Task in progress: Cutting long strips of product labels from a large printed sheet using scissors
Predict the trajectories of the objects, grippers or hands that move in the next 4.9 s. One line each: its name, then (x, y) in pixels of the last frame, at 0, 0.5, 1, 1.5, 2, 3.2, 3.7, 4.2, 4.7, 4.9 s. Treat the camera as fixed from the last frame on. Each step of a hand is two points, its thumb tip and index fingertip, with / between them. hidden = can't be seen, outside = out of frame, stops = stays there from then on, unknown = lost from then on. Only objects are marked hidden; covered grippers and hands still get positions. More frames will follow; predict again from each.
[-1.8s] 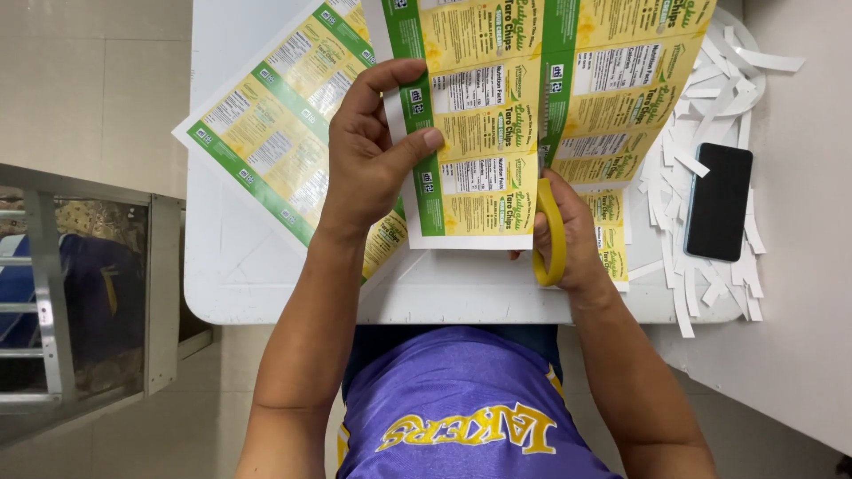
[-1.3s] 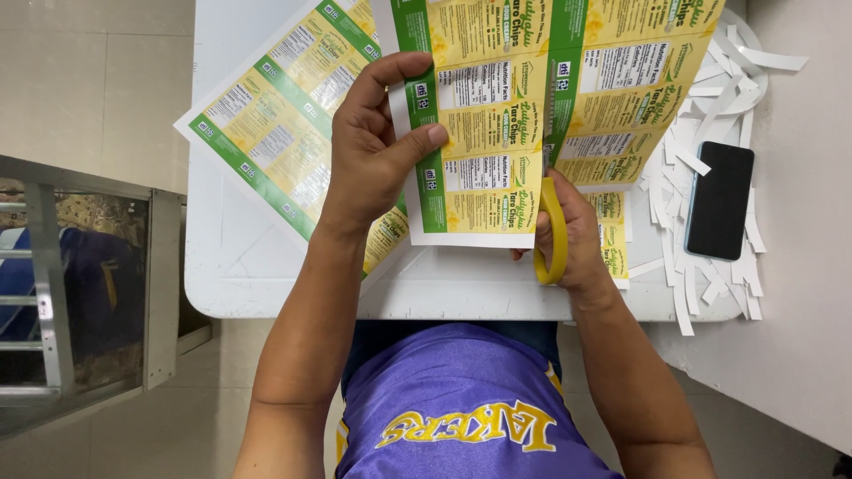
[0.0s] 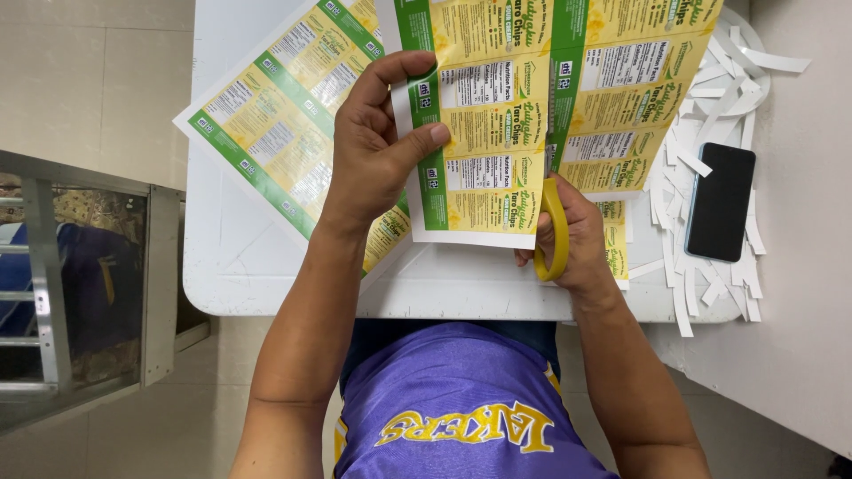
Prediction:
yellow-handled scissors: (551, 202) (570, 204) (575, 205) (571, 201) (578, 202) (584, 223) (581, 222) (576, 218) (559, 163) (549, 116)
printed label strip with white border: (477, 93) (492, 115) (497, 116) (493, 113) (496, 114) (504, 149) (503, 146) (499, 141) (485, 90) (474, 44)
yellow and green label sheet: (628, 73) (650, 90) (657, 90) (652, 86) (672, 83) (667, 91) (664, 89) (655, 85) (618, 61) (600, 26)
left hand: (447, 129)/(427, 64) (462, 155)/(447, 89) (467, 156)/(454, 92) (464, 153)/(451, 86) (455, 153)/(374, 20) (474, 149)/(475, 111) (474, 148)/(474, 109) (473, 143)/(474, 104) (458, 51)/(454, 26) outside
right hand: (540, 220)/(516, 177) (558, 222)/(523, 177) (560, 220)/(526, 170) (554, 217)/(525, 170) (565, 227)/(532, 180) (548, 223)/(540, 195) (538, 223)/(537, 195) (532, 228)/(541, 174) (517, 171)/(518, 139) (519, 115)/(512, 93)

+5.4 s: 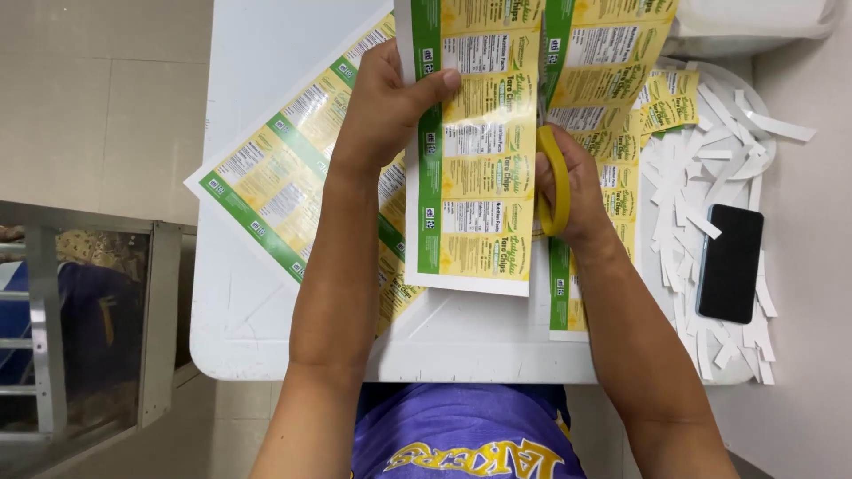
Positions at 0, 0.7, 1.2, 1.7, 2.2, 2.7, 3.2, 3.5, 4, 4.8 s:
yellow-handled scissors: (549, 152) (560, 154) (560, 156) (561, 155) (596, 155) (592, 155) (590, 155) (589, 155) (610, 146) (607, 146)
printed label strip with white border: (474, 106) (489, 102) (490, 102) (492, 101) (523, 124) (523, 125) (522, 125) (523, 125) (539, 147) (539, 146)
yellow and green label sheet: (602, 53) (614, 62) (615, 63) (613, 60) (654, 64) (651, 67) (648, 66) (646, 66) (674, 68) (662, 64)
left hand: (461, 77)/(455, 66) (473, 78)/(471, 57) (473, 78)/(472, 59) (474, 79)/(473, 62) (510, 103)/(511, 85) (509, 105)/(510, 85) (508, 104)/(509, 84) (509, 104)/(511, 84) (542, 121)/(538, 108) (543, 122)/(538, 108)
right hand: (536, 159)/(512, 135) (532, 151)/(521, 135) (529, 152)/(526, 126) (527, 159)/(525, 128) (569, 139)/(556, 138) (563, 141)/(554, 134) (558, 144)/(553, 125) (558, 144)/(553, 122) (595, 142)/(570, 121) (591, 140)/(573, 127)

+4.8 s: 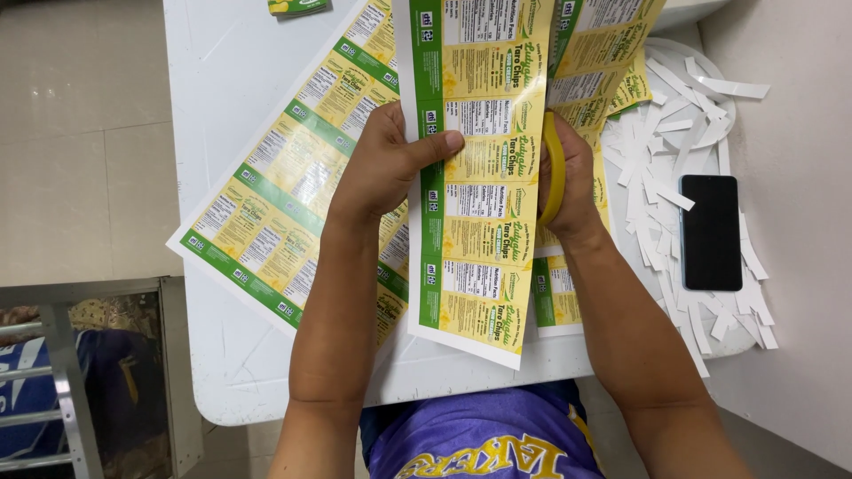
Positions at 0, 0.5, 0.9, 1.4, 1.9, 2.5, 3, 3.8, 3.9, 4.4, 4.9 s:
yellow-handled scissors: (552, 144) (550, 142) (563, 136) (558, 132) (540, 169) (665, 184) (603, 174) (510, 193) (505, 193) (516, 179) (515, 175)
printed label strip with white border: (475, 160) (476, 158) (480, 172) (449, 140) (417, 174) (480, 223) (416, 185) (281, 112) (295, 119) (307, 129) (307, 130)
yellow and green label sheet: (599, 51) (592, 52) (604, 60) (546, 161) stops
left hand: (472, 137)/(468, 123) (471, 137)/(468, 124) (479, 149)/(476, 137) (437, 126)/(435, 113) (366, 144)/(363, 139) (367, 267)/(390, 248) (479, 242)/(459, 181) (369, 115)/(358, 102) (374, 116)/(357, 101) (400, 125)/(376, 111) (402, 126)/(378, 111)
right hand: (535, 140)/(516, 130) (534, 138)/(510, 129) (549, 129)/(520, 130) (562, 141)/(528, 110) (493, 190)/(518, 147) (626, 152)/(622, 137) (565, 149)/(588, 146) (513, 218)/(474, 173) (500, 212)/(470, 172) (517, 199)/(480, 159) (516, 197)/(481, 157)

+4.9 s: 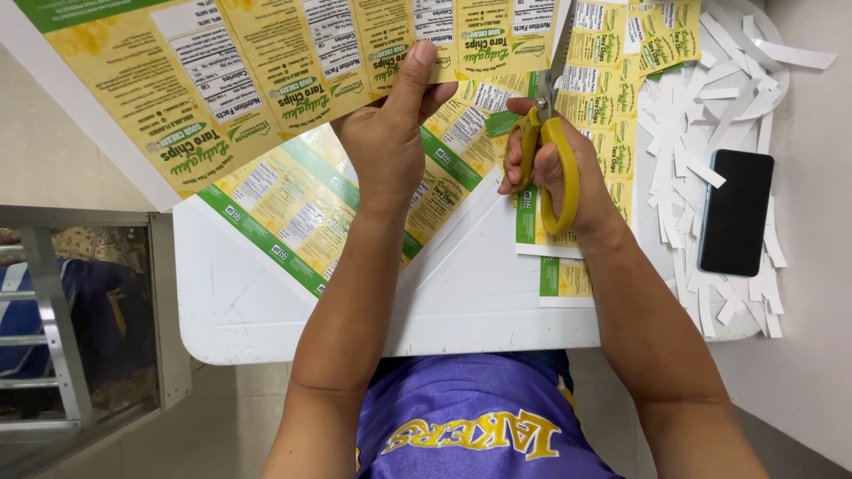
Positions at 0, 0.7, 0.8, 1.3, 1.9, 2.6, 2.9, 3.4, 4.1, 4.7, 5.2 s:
yellow-handled scissors: (547, 128) (547, 130) (547, 130) (547, 128) (547, 128) (544, 127) (543, 127) (545, 127) (545, 127) (574, 122) (572, 120)
printed label strip with white border: (313, 48) (314, 52) (314, 52) (315, 51) (314, 51) (313, 51) (312, 51) (316, 49) (319, 48) (357, 47) (357, 47)
left hand: (425, 54)/(398, 35) (427, 57)/(394, 36) (426, 57)/(395, 36) (428, 58)/(400, 41) (426, 57)/(403, 41) (426, 58)/(395, 40) (424, 58)/(395, 40) (425, 60)/(397, 38) (427, 60)/(404, 40) (456, 76)/(447, 67) (455, 76)/(448, 69)
right hand: (547, 152)/(508, 105) (548, 153)/(507, 106) (549, 152)/(507, 106) (548, 151)/(508, 105) (548, 150)/(507, 106) (542, 147)/(506, 116) (539, 148)/(507, 118) (535, 151)/(508, 121) (531, 155)/(510, 122) (570, 147)/(529, 114) (561, 146)/(529, 115)

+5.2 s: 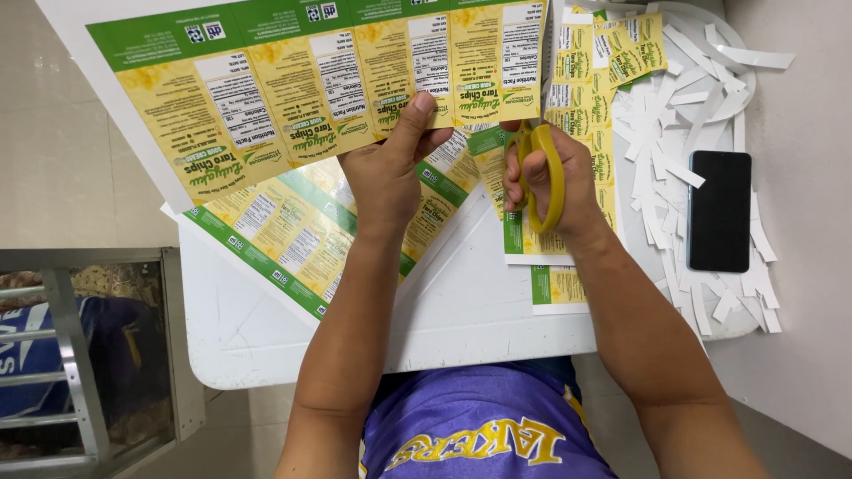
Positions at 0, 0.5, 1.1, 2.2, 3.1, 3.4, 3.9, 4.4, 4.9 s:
yellow-handled scissors: (541, 133) (539, 133) (561, 136) (570, 136) (582, 126) (608, 118) (627, 149) (601, 187) (558, 226)
printed label strip with white border: (335, 82) (334, 83) (357, 81) (363, 83) (389, 80) (391, 71) (404, 90) (486, 132) (474, 107)
left hand: (426, 101)/(421, 95) (425, 100)/(419, 93) (444, 104)/(429, 95) (448, 110)/(433, 98) (466, 112)/(449, 101) (463, 112)/(451, 103) (461, 154)/(458, 164) (415, 115)/(368, 73) (423, 94)/(410, 82)
right hand: (530, 158)/(503, 132) (524, 158)/(503, 131) (555, 141)/(522, 163) (556, 139)/(532, 161) (586, 124)/(539, 147) (574, 126)/(556, 123) (551, 159)/(570, 132) (538, 198)/(567, 165) (568, 256)/(518, 209)

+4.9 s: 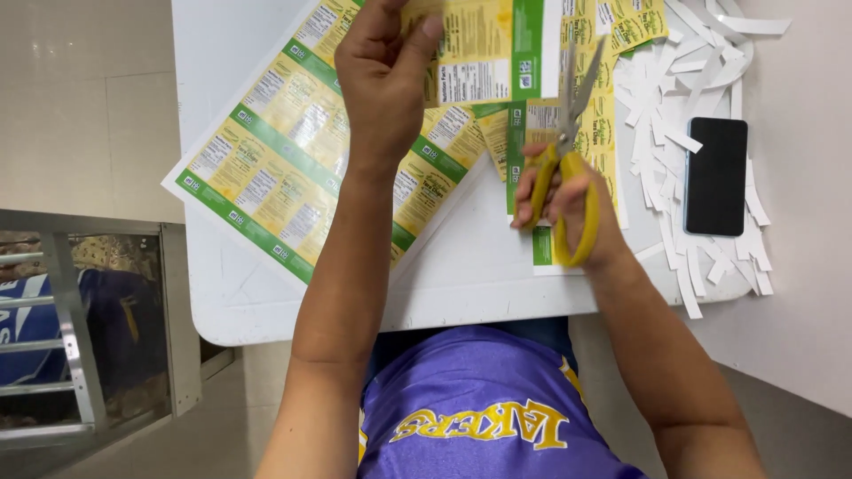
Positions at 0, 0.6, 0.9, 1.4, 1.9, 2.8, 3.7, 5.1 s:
yellow-handled scissors: (563, 165) (550, 137) (551, 135) (552, 134) (553, 135) (551, 137) (549, 140) (586, 144)
printed label strip with white border: (486, 37) (494, 16) (497, 17) (498, 21) (498, 24) (498, 20) (499, 11) (538, 24)
left hand: (436, 23)/(424, 9) outside (456, 1)/outside (456, 4)/outside (456, 8)/outside (455, 10)/outside (454, 9)/outside (495, 24)/outside
right hand: (574, 187)/(523, 156) (557, 163)/(514, 135) (562, 158)/(515, 133) (565, 157)/(515, 132) (565, 162)/(516, 135) (554, 163)/(516, 140) (541, 169)/(519, 142) (572, 172)/(548, 139)

